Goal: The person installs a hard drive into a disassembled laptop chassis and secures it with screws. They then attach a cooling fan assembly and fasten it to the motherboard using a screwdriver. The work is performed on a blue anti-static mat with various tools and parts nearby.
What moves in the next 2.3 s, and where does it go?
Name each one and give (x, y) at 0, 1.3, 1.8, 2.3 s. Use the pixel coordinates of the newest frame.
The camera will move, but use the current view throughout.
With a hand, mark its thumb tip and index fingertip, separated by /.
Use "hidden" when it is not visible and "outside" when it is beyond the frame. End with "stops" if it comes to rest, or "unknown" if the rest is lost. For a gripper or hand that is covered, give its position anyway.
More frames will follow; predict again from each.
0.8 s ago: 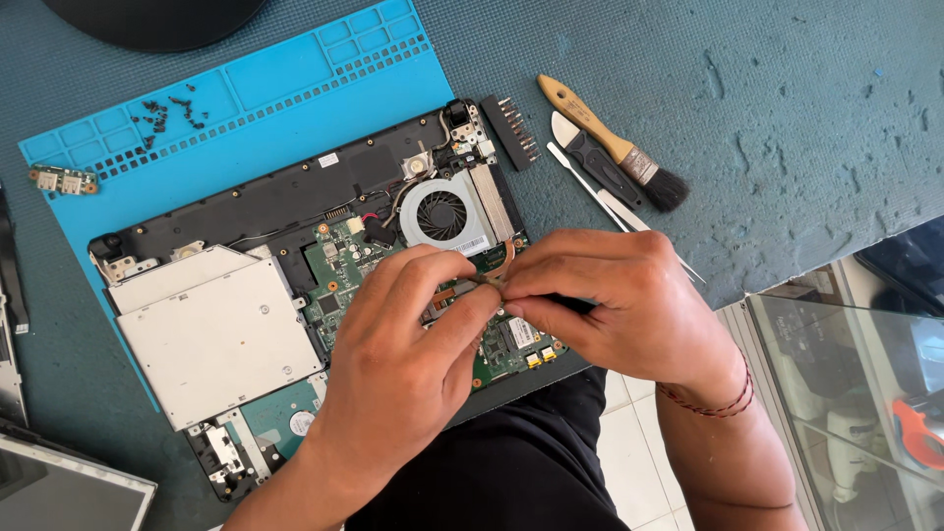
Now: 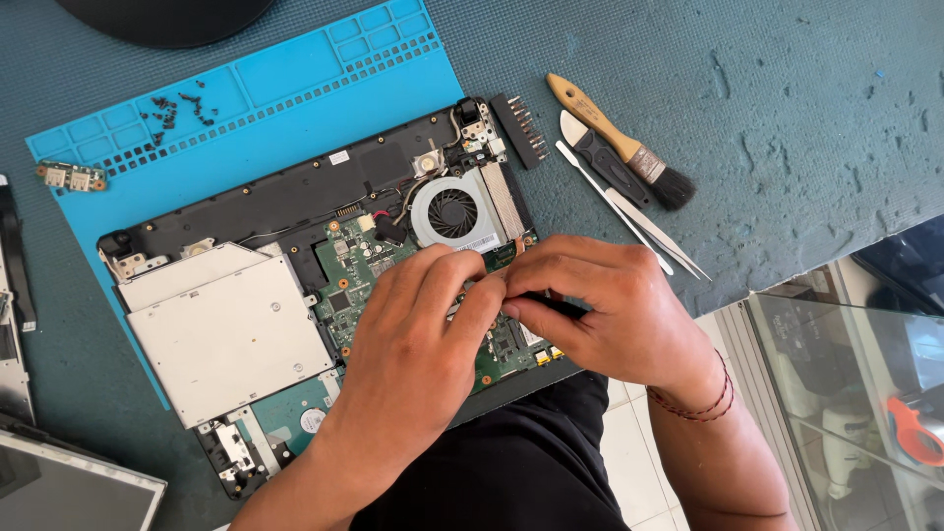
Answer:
left hand: (472, 290)/(490, 286) (473, 311)/(483, 308) (540, 380)/(521, 400) (537, 386)/(507, 412)
right hand: (506, 301)/(509, 294) (496, 316)/(490, 303) (549, 387)/(548, 390) (545, 381)/(537, 380)

